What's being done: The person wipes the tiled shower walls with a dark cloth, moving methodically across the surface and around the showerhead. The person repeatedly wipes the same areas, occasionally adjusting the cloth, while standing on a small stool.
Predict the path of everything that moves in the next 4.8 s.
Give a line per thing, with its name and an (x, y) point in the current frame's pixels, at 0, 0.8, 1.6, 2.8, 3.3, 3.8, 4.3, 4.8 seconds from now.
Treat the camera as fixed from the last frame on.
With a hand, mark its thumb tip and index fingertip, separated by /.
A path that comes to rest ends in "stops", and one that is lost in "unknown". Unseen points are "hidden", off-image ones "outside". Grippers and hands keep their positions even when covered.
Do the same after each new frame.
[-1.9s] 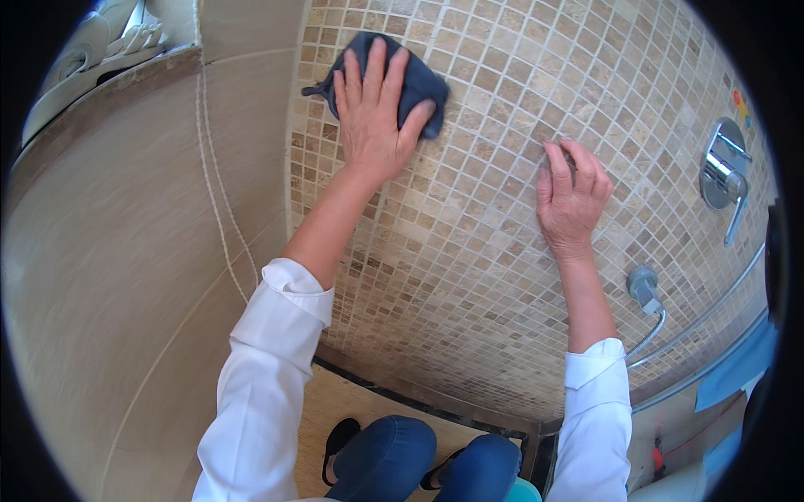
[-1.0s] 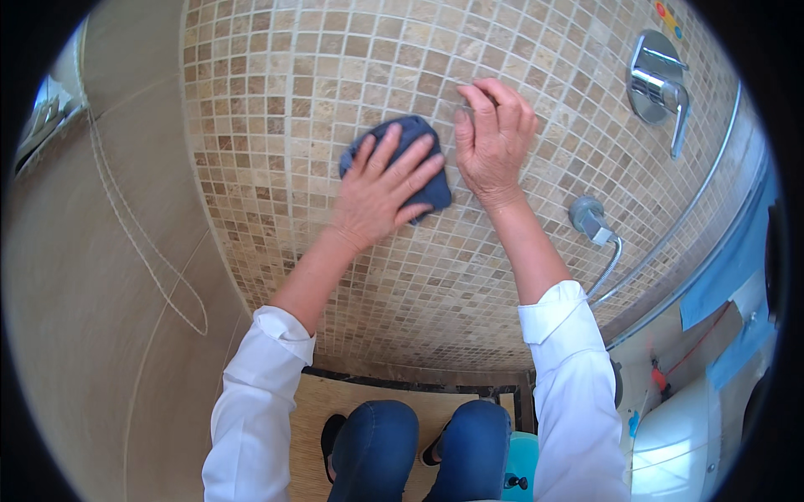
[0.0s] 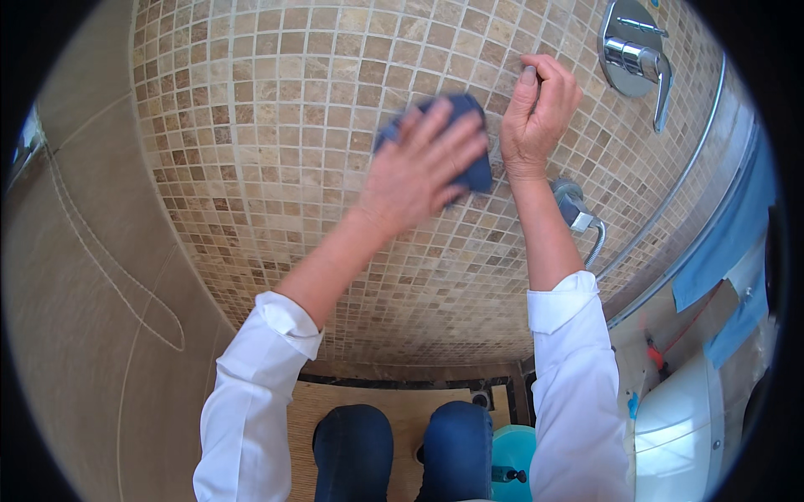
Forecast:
dark blue cloth: (437, 146) (329, 125) (402, 124) (479, 163) (503, 127) (509, 136) (476, 189) (581, 225)
left hand: (459, 189)/(478, 132) (368, 162)/(352, 103) (444, 169)/(445, 111) (457, 146)/(494, 127) (468, 134)/(507, 114) (495, 97)/(516, 72) (495, 117)/(521, 80) (528, 173)/(564, 145)
right hand: (522, 69)/(522, 58) (521, 73)/(519, 65) (505, 70)/(509, 63) (441, 200)/(470, 170) (473, 145)/(511, 112) (483, 150)/(496, 119) (465, 211)/(471, 183) (566, 231)/(586, 223)

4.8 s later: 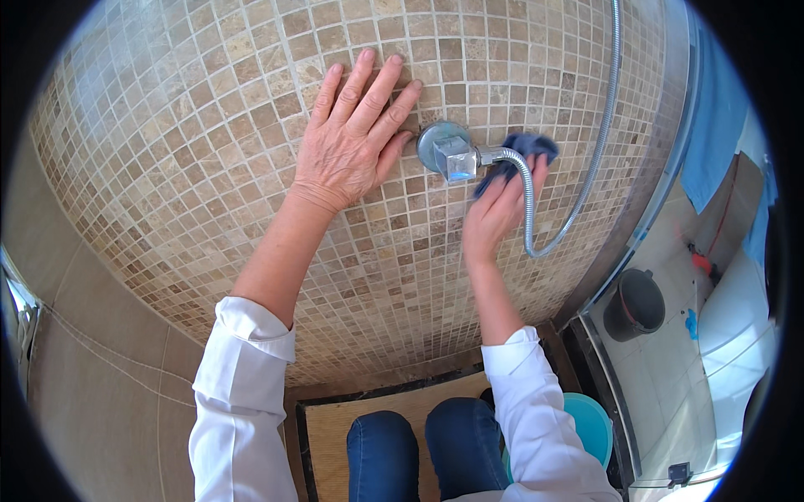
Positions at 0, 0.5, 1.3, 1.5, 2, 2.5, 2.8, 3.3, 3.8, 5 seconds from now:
dark blue cloth: (519, 159) (537, 126) (547, 128) (483, 113) (491, 130) (520, 160) (501, 65) (434, 77) (554, 83) (470, 244)
right hand: (501, 175)/(528, 153) (511, 152)/(541, 128) (521, 149)/(552, 125) (472, 149)/(473, 114) (469, 174)/(482, 140) (537, 183)/(544, 148) (507, 97)/(505, 67) (470, 108)/(437, 85) (535, 116)/(552, 84) (460, 261)/(478, 237)

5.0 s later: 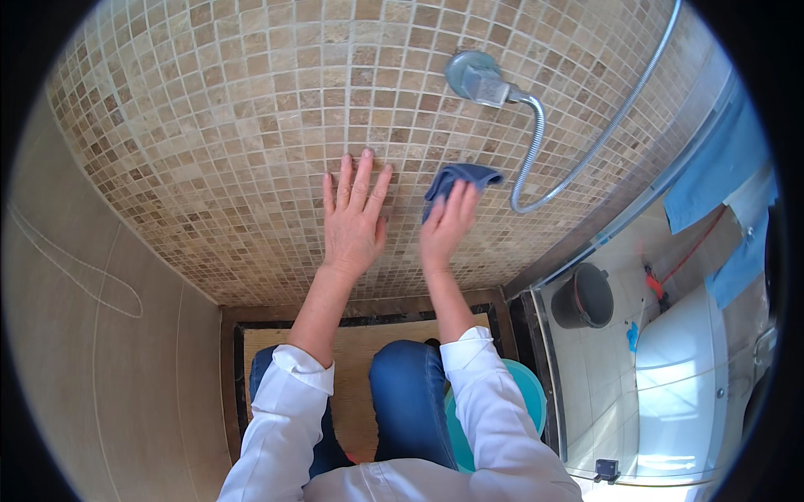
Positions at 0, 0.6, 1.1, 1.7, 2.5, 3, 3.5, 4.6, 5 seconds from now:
dark blue cloth: (457, 184) (485, 132) (381, 155) (364, 56) (400, 188) (456, 190) (455, 207) (487, 253) (473, 246)
left hand: (377, 216)/(391, 167) (373, 201)/(396, 159) (385, 203)/(390, 167) (374, 116)/(387, 72) (373, 219)/(390, 185) (387, 185)/(394, 149) (391, 179)/(388, 143) (416, 197)/(388, 139) (411, 200)/(383, 143)
right hand: (443, 199)/(467, 180) (459, 143)/(490, 121) (379, 193)/(377, 178) (387, 111)/(384, 81) (377, 211)/(396, 185) (425, 194)/(462, 180) (428, 212)/(462, 201) (477, 240)/(490, 252) (467, 244)/(484, 247)

